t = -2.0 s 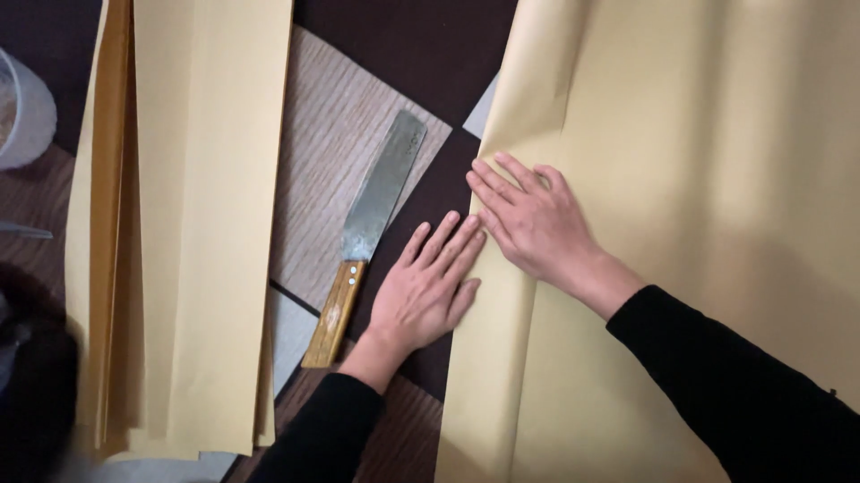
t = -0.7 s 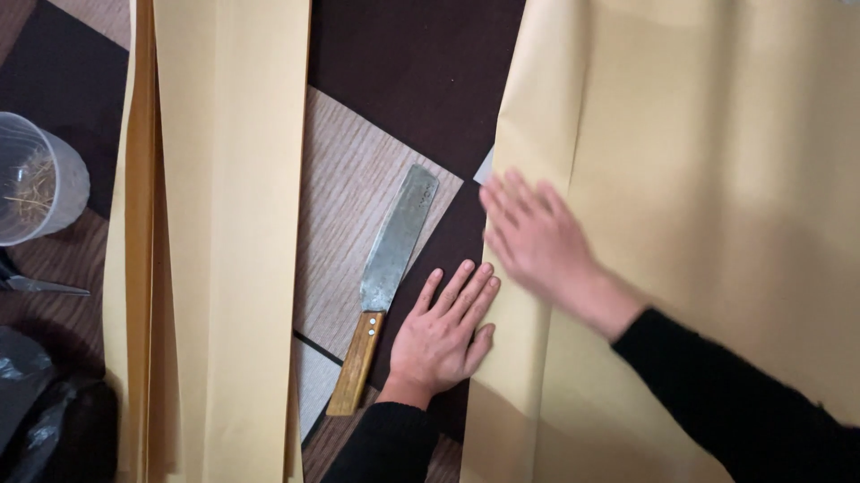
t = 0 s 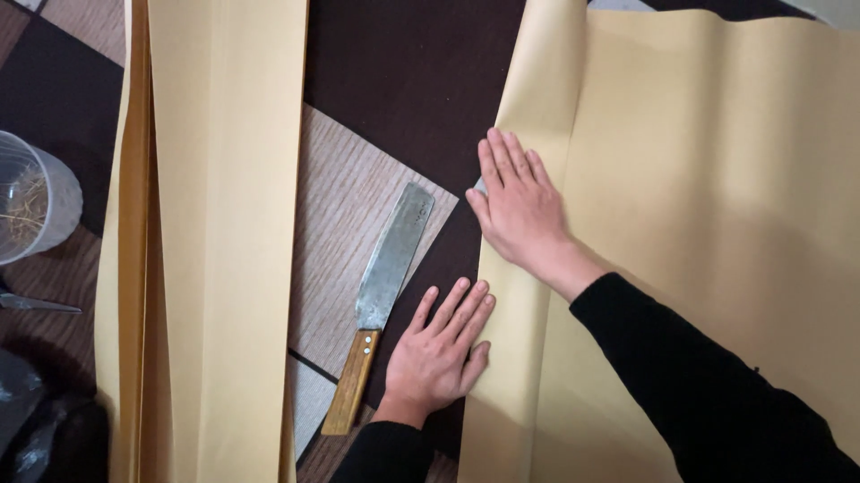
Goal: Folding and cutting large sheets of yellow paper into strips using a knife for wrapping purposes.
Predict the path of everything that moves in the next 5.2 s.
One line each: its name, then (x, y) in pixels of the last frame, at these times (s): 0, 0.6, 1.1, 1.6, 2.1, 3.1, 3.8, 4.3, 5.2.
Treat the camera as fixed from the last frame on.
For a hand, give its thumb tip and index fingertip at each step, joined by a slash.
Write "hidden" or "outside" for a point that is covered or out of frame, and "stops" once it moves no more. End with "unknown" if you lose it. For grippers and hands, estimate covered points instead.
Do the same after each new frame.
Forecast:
large yellow paper sheet: (683, 279) (685, 281) (692, 281) (685, 275) (676, 270) (677, 271) (672, 278) (699, 313) (741, 415)
left hand: (487, 341)/(493, 296) (486, 343)/(493, 297) (488, 342)/(489, 298) (487, 342)/(492, 296) (486, 342)/(492, 296) (485, 342)/(492, 297) (484, 345)/(490, 299) (483, 344)/(488, 299) outside/(461, 452)
right hand: (467, 189)/(481, 140) (466, 126)/(486, 78) (450, 251)/(472, 191) (456, 126)/(487, 70) (460, 69)/(492, 16) (464, 83)/(489, 35) (466, 94)/(489, 45) (460, 278)/(467, 223) (454, 302)/(461, 246)

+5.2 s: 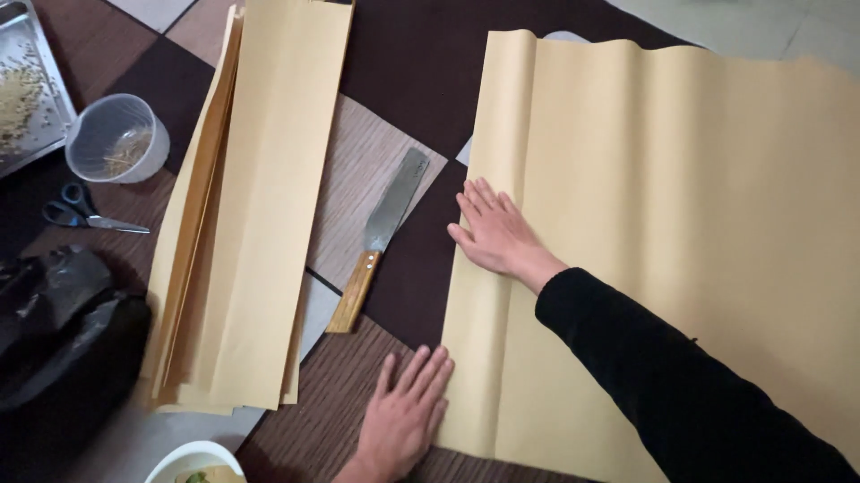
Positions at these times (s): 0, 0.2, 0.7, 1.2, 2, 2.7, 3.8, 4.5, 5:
knife with wooden handle: (379, 237) (379, 237) (379, 237) (379, 237) (382, 238) (378, 263) (373, 406) outside (393, 461)
large yellow paper sheet: (658, 262) (660, 255) (649, 257) (640, 257) (590, 260) stops
left hand: (446, 402)/(452, 362) (437, 353)/(442, 317) (433, 347)/(442, 310) (436, 347)/(445, 309) (389, 298)/(363, 257) (434, 392)/(436, 358) (373, 457)/(355, 434) outside outside
right hand: (450, 225)/(458, 192) (453, 260)/(457, 217) (472, 314)/(469, 271) (474, 317)/(471, 270) (449, 322)/(464, 276) (450, 311)/(455, 267) (436, 313)/(446, 260) stops

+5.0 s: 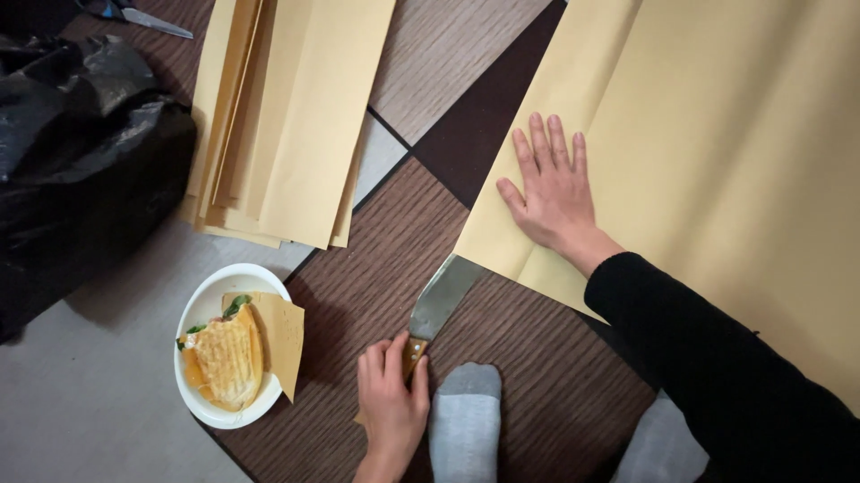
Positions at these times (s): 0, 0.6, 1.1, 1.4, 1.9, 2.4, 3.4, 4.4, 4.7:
knife with wooden handle: (430, 318) (427, 319) (431, 313) (429, 313) (429, 313) (430, 309) (436, 284) stops
left hand: (423, 359)/(406, 335) (422, 359)/(404, 334) (425, 355)/(408, 329) (425, 354)/(406, 329) (425, 353)/(406, 330) (426, 348)/(408, 324) (431, 322)/(413, 300) stops

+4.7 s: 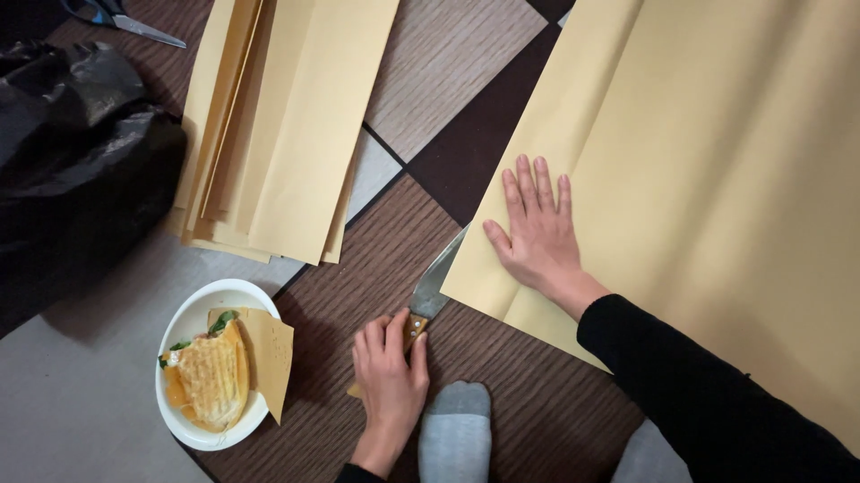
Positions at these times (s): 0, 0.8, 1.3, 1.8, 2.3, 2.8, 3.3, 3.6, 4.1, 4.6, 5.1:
knife with wooden handle: (427, 299) (436, 261) (438, 253) (438, 253) (438, 253) (438, 264) (441, 252) (444, 240) (451, 216) (460, 192) (466, 183)
left hand: (421, 337)/(404, 313) (426, 297)/(411, 274) (476, 300)/(489, 273) (502, 298)/(507, 270) (465, 288)/(454, 260) (426, 305)/(410, 280) (428, 296)/(412, 270) (431, 281)/(416, 256) (439, 259)/(422, 233) (444, 234)/(430, 209) (531, 223)/(536, 205)
right hand: (487, 220)/(506, 167) (487, 222)/(509, 167) (484, 222)/(500, 168) (515, 147)/(526, 103) (524, 116)/(546, 66) (526, 112)/(544, 64) (532, 108)/(546, 65) (534, 107)/(545, 65) (537, 106)/(558, 59) (538, 108)/(558, 60) (539, 101)/(550, 70)

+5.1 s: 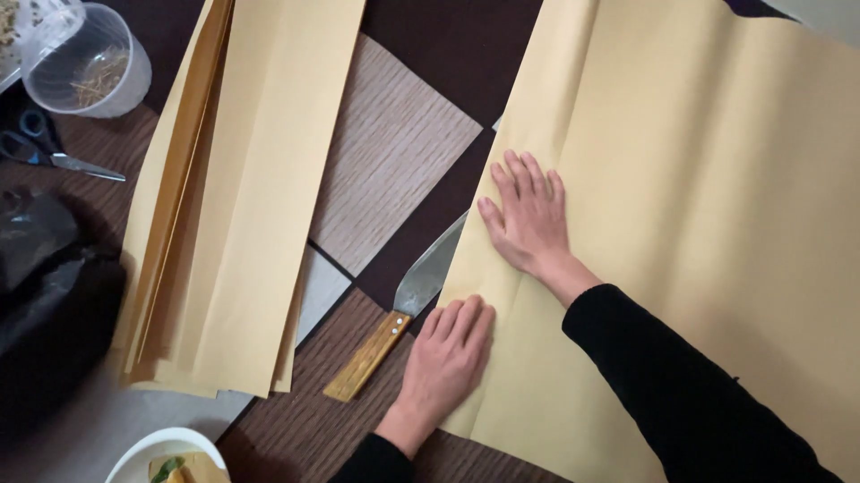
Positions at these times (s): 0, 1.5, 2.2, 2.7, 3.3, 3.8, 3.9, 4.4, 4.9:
knife with wooden handle: (415, 294) (421, 299) (424, 284) (428, 264) (435, 237) (442, 218) (442, 213) stops
left hand: (485, 331)/(488, 312) (414, 337)/(396, 312) (417, 321)/(399, 297) (422, 301)/(404, 276) (427, 274)/(411, 251) (435, 256)/(418, 233) (435, 252)/(419, 229) (502, 260)/(503, 240) (503, 262)/(504, 237)
right hand: (483, 199)/(493, 165) (497, 139)/(513, 95) (503, 135)/(513, 95) (504, 136)/(513, 95) (506, 136)/(514, 95) (505, 139)/(519, 97) (506, 139)/(521, 97) (502, 143)/(515, 104) (515, 92)/(534, 56)

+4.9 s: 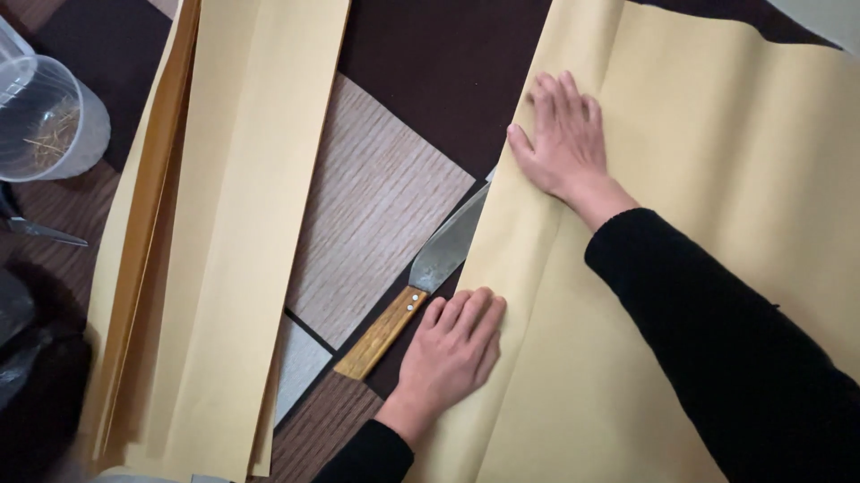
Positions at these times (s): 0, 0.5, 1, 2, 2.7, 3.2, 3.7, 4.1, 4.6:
knife with wooden handle: (430, 271) (430, 271) (435, 277) (444, 256) (448, 216) (453, 191) (463, 192) (465, 183) (468, 167)
left hand: (497, 331)/(499, 302) (493, 332)/(496, 304) (420, 324)/(403, 294) (429, 305)/(414, 275) (432, 264)/(420, 235) (439, 240)/(427, 213) (449, 240)/(437, 209) (453, 233)/(437, 202) (458, 219)/(441, 187)
right hand: (512, 128)/(533, 85) (512, 127)/(528, 76) (513, 126)/(527, 76) (522, 120)/(534, 72) (518, 117)/(537, 66) (516, 121)/(535, 68) (520, 119)/(543, 63) (518, 126)/(542, 70) (514, 134)/(539, 77)

